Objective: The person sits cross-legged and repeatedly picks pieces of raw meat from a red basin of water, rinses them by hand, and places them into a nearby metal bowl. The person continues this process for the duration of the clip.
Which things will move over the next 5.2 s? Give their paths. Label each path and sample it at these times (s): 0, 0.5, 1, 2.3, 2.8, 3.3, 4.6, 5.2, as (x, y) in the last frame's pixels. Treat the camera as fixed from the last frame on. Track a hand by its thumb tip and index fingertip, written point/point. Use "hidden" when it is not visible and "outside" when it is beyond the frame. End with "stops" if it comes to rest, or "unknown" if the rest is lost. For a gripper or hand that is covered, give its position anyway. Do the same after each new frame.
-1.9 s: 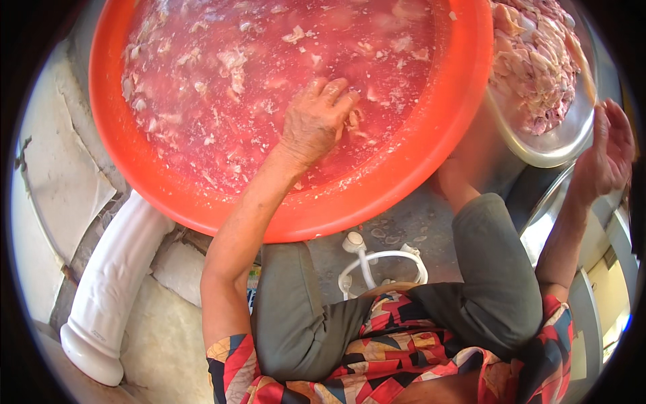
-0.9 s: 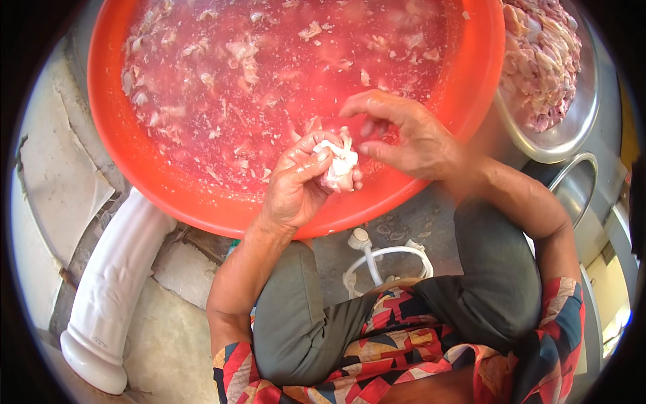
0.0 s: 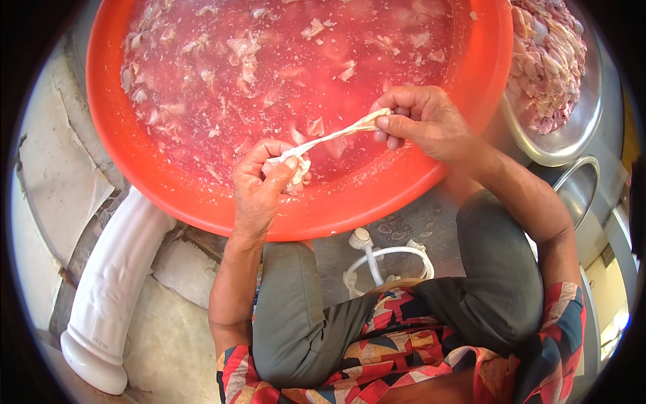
stringy pale meat piece: (297, 167) (322, 154) (331, 159) (330, 185) (331, 180) (344, 166) (343, 177) (404, 167)
left hand: (292, 156)/(295, 152) (338, 158)/(338, 136) (345, 166)/(339, 159) (330, 168)/(333, 154) (338, 179)/(334, 161) (322, 179)/(326, 168) (341, 187)/(332, 184) (353, 207)/(355, 181)
right hand: (380, 116)/(374, 125) (375, 120)/(374, 144) (373, 122)/(383, 149) (351, 179)/(340, 171) (365, 177)/(356, 167) (375, 154)/(369, 147) (359, 162)/(359, 165) (396, 128)/(380, 142)

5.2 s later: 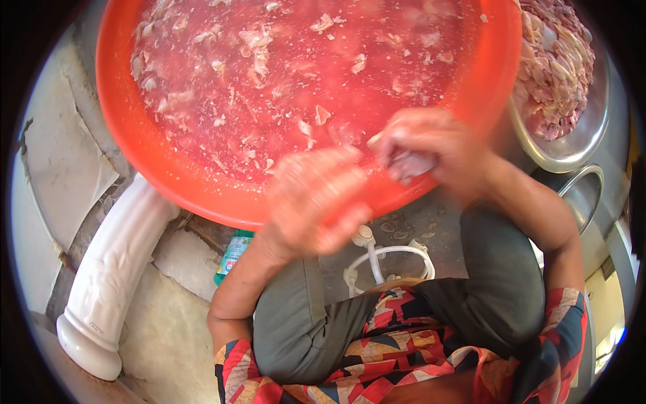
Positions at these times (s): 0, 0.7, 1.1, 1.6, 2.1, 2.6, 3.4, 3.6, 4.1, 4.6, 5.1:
small white meat piece: (322, 115) (325, 122) (365, 137) (372, 132) (392, 121) (451, 92) hidden hidden hidden hidden hidden
pink meat chunk with white skin: hidden hidden hidden hidden hidden (334, 138) (334, 164) (335, 161) (388, 135) (587, 115) hidden
left hand: (355, 202)/(358, 175) (321, 124)/(326, 129) (347, 157)/(360, 135) (337, 163)/(338, 150) (339, 138)/(329, 131) (322, 138)/(324, 139) (294, 167)/(349, 136) (304, 156)/(358, 134) (344, 174)/(349, 168) (301, 139)/(286, 139) (302, 132)/(312, 135)
right hand: (400, 124)/(385, 138) (512, 100)/(509, 77) (384, 131)/(360, 134) (381, 137)/(364, 122) (400, 124)/(382, 115) (471, 90)/(454, 76) (388, 164)/(365, 110) (361, 185)/(331, 127) (414, 140)/(400, 112) (574, 87)/(584, 71) (450, 130)/(439, 107)

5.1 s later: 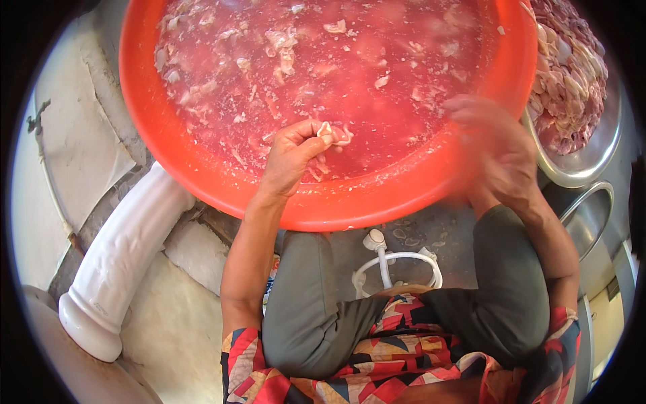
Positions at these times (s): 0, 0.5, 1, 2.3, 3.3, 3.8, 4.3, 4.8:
narrow white meat strip: (333, 134) (351, 139) (351, 139) hidden hidden hidden hidden hidden
ragged white meat strip: hidden hidden hidden (342, 103) (381, 133) (373, 147) (374, 153) (384, 156)
pale meat piece with fatty skin: hidden hidden hidden (357, 136) (345, 149) (339, 119) (337, 128) (350, 133)
left hand: (325, 131)/(335, 135) (336, 137)/(339, 131) (334, 132)/(323, 120) (324, 110)/(334, 78) (369, 156)/(367, 146) (360, 159)/(350, 152) (352, 156)/(344, 153) (366, 171)/(357, 164)
right hand: (469, 139)/(460, 116) (380, 159)/(377, 157) (387, 166)/(383, 164) (451, 126)/(436, 100) (398, 117)/(379, 106) (404, 143)/(404, 134) (396, 159)/(387, 149) (402, 166)/(405, 156)

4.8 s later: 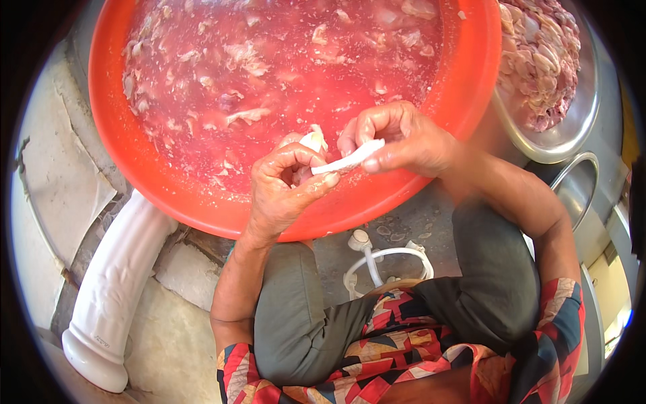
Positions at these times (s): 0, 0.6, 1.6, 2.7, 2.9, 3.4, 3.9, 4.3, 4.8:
ragged white meat strip: (348, 160) (341, 149) (266, 171) (356, 120) (357, 143) (373, 171) (361, 181) (392, 161) (381, 191)
pale meat piece with fatty skin: (313, 140) (316, 142) (230, 161) (332, 183) (331, 181) (324, 181) (316, 185) (310, 172) (327, 172)
left hand: (333, 176)/(323, 171) (300, 153)/(320, 151) (217, 192)/(223, 185) (322, 195)/(309, 132) (315, 191)/(302, 126) (325, 187)/(317, 146) (312, 194)/(323, 202) (324, 201)/(316, 206) (366, 228)/(355, 226)
right hand: (367, 167)/(369, 157) (362, 139)/(364, 132) (366, 156)/(350, 152) (362, 129)/(347, 118) (357, 145)/(350, 142) (354, 186)/(359, 175) (347, 193)/(333, 169) (370, 186)/(369, 179) (337, 163)/(334, 187)

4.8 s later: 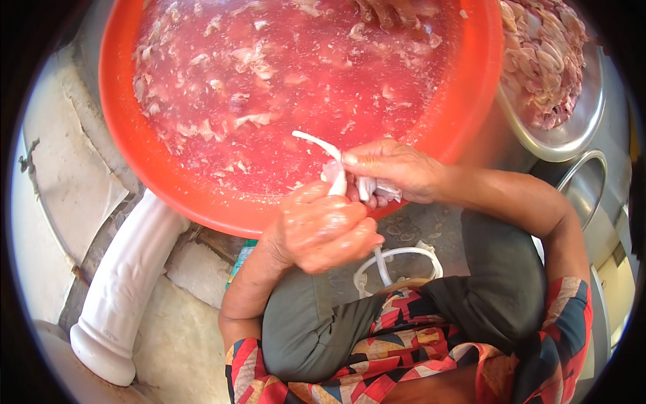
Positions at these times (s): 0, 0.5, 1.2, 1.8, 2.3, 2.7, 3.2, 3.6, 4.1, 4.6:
ragged white meat strip: (387, 190) (396, 155) (398, 153) (401, 154) hidden hidden hidden hidden hidden hidden
pale meat piece with fatty skin: (334, 172) (356, 146) (349, 141) (349, 147) (572, 55) hidden hidden hidden hidden hidden
long tapered meat piece with skin: (254, 119) (254, 119) (254, 119) (254, 119) (254, 119) (260, 118) (327, 131) (323, 125) (344, 139) (312, 135)
left hand: (373, 226)/(361, 224) (366, 206)/(367, 202) (318, 175)/(313, 179) (328, 183)/(332, 190) (272, 136)/(270, 125) (261, 121)/(257, 116) (326, 136)/(327, 127) (322, 146)/(313, 134) (329, 119)/(345, 117) (285, 129)/(281, 122)
right hand: (343, 163)/(341, 186) (360, 125)/(349, 129) (362, 116)/(353, 127) (363, 118)/(363, 132) unknown

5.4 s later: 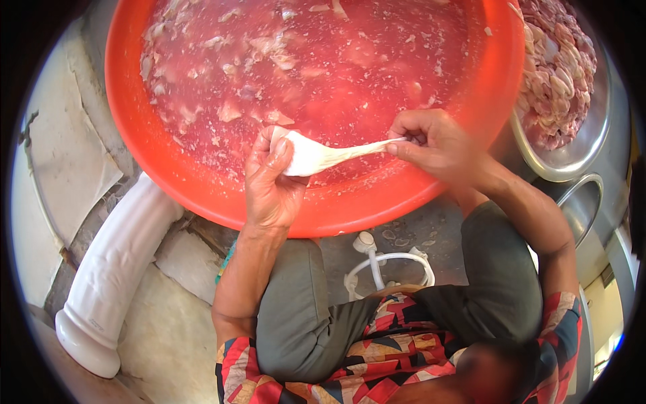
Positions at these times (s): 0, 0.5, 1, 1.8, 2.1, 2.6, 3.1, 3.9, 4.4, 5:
long tapered meat piece with skin: (315, 155) (306, 167) (324, 161) (288, 154) (288, 153) hidden hidden hidden hidden hidden
squarish pale meat chunk: (229, 112) (229, 112) (229, 112) (229, 112) (229, 112) (229, 112) (239, 109) (364, 154) (364, 156) (578, 93)
left hand: (283, 141)/(279, 127) (261, 153)/(270, 136) (334, 172)/(315, 155) (246, 150)/(243, 143) (265, 153)/(258, 145) (275, 141)/(268, 129) (247, 114)/(240, 99) (345, 146)/(344, 117) (363, 158)/(360, 129) (276, 125)/(272, 111)
right hand: (393, 146)/(399, 149) (381, 149)/(386, 146) (351, 173)/(338, 129) (376, 148)/(370, 150) (395, 134)/(391, 125) (429, 138)/(417, 122) (586, 113)/(595, 90) (381, 157)/(374, 142) (384, 162)/(376, 151) (583, 115)/(588, 99)

